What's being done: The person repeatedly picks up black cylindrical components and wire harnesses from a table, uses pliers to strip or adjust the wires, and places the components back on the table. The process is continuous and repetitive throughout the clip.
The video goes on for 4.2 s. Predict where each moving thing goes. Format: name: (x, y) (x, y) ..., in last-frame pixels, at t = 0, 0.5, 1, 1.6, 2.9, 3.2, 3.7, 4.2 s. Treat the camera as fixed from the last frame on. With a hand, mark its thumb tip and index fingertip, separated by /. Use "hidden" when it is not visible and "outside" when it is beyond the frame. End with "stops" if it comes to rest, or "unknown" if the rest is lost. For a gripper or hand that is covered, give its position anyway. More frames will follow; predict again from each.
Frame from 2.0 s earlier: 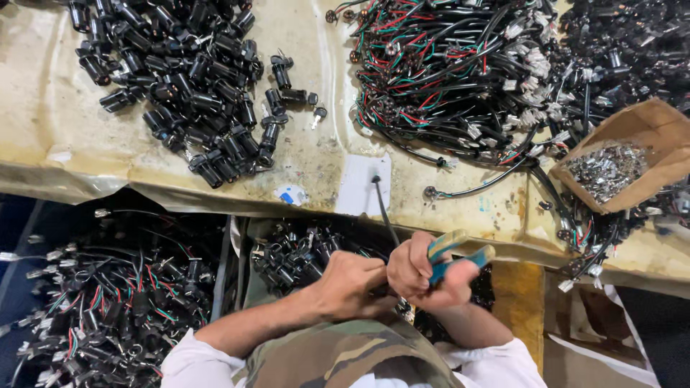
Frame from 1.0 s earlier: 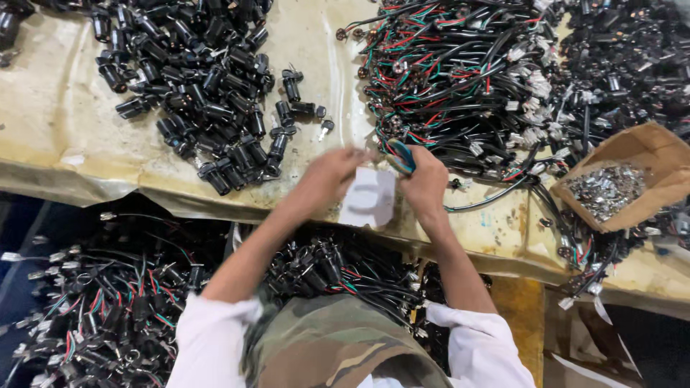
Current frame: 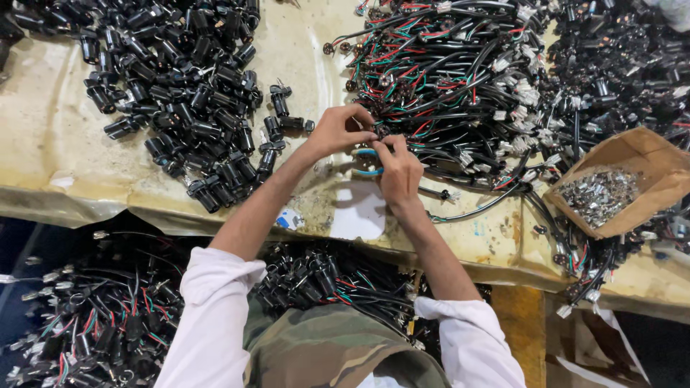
blue-handled pliers: (370, 163) (374, 153) (438, 211) (349, 209) (381, 253) (459, 292) (471, 244) (444, 231)
black cylindrical key switch: (292, 124) (292, 124) (292, 124) (300, 135) (342, 259) (378, 314) (313, 311) hidden
black wire harness: (410, 151) (401, 150) (425, 189) (397, 149) (342, 200) (367, 241) (367, 301) hidden
black cylindrical key switch: (266, 162) (266, 162) (266, 162) (266, 162) (266, 162) (266, 162) (266, 162) (256, 151)
black wire harness: (483, 208) (483, 208) (483, 208) (483, 208) (483, 208) (483, 208) (483, 208) (417, 179)
left hand: (370, 135)/(370, 126) (353, 144)/(356, 132) (379, 194)/(383, 169) (310, 150)/(300, 131) (359, 272)/(355, 257) (389, 328)/(378, 309) (333, 326)/(349, 307) (276, 163)/(260, 150)
right hand: (382, 155)/(373, 140) (361, 154)/(363, 149) (444, 189)/(440, 182) (352, 224)/(351, 201) (357, 253)/(367, 246) (487, 323)/(440, 311) (443, 243)/(455, 231) (420, 224)/(422, 212)

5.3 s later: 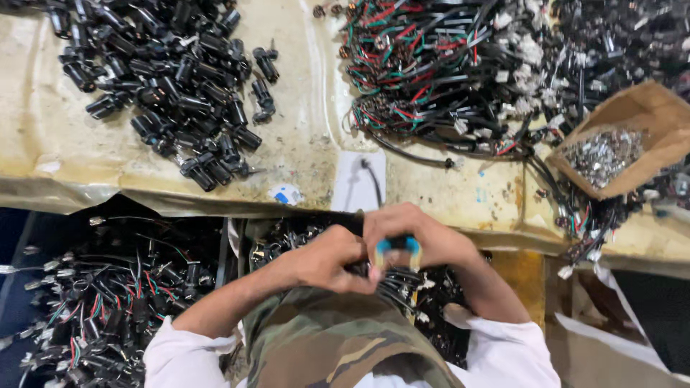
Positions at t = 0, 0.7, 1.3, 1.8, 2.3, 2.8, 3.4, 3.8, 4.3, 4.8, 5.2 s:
blue-handled pliers: (397, 250) (459, 255) (435, 173) (411, 116) (402, 174) (410, 155) (407, 156) (424, 166) (409, 172) (496, 168) (448, 176)
black cylindrical key switch: (356, 266) (380, 286) (328, 282) hidden hidden hidden hidden hidden hidden hidden hidden
black wire harness: (377, 194) (408, 210) (376, 287) hidden hidden hidden hidden hidden hidden hidden hidden
tied bundle of wire harnesses: hidden (435, 120) (435, 120) (411, 105) (402, 152) (414, 137) (415, 132) (417, 128) (415, 134) stops
black wire harness: hidden hidden hidden hidden hidden hidden hidden (359, 119) (370, 103) (440, 39) hidden
left hand: (367, 282)/(370, 264) (384, 295)/(378, 281) (331, 306)/(349, 293) (343, 295)/(361, 280) (333, 309)/(359, 291) (432, 112)/(472, 80) (439, 97)/(464, 75) (335, 146)/(327, 137) (338, 107)/(335, 110) (411, 37)/(414, 40) (308, 124)/(302, 98)
right hand: (372, 266)/(372, 254) (471, 259)/(434, 269) (425, 173)/(434, 168) (414, 132)/(427, 111) (409, 180)/(416, 161) (414, 165)/(422, 140) (410, 168)/(424, 143) (409, 169)/(431, 162) (401, 168)/(414, 162) (460, 155)/(481, 155) (421, 163)/(433, 161)

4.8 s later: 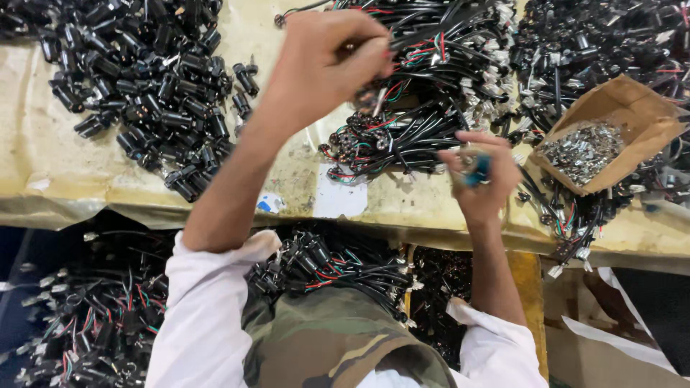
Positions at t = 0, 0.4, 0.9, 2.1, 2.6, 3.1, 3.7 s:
blue-handled pliers: (474, 167) (429, 178) (407, 163) (409, 219) (404, 258) (440, 289) (378, 249)
black cylindrical key switch: hidden hidden hidden (314, 219) (347, 254) (349, 277) (347, 257)
black wire harness: hidden hidden (421, 155) (381, 203) (368, 238) (372, 217) (366, 196)
left hand: (375, 45)/(379, 47) (288, 134)/(281, 109) (263, 162)/(216, 129) (333, 233)/(325, 212) (362, 267)/(359, 253) (361, 284)/(360, 266) (360, 271)/(352, 258)
right hand: (438, 156)/(459, 155) (402, 166)/(414, 164) (404, 151)/(405, 139) (368, 221)/(375, 209) (372, 258)/(381, 242) (375, 284)/(388, 263) (355, 255)/(366, 243)

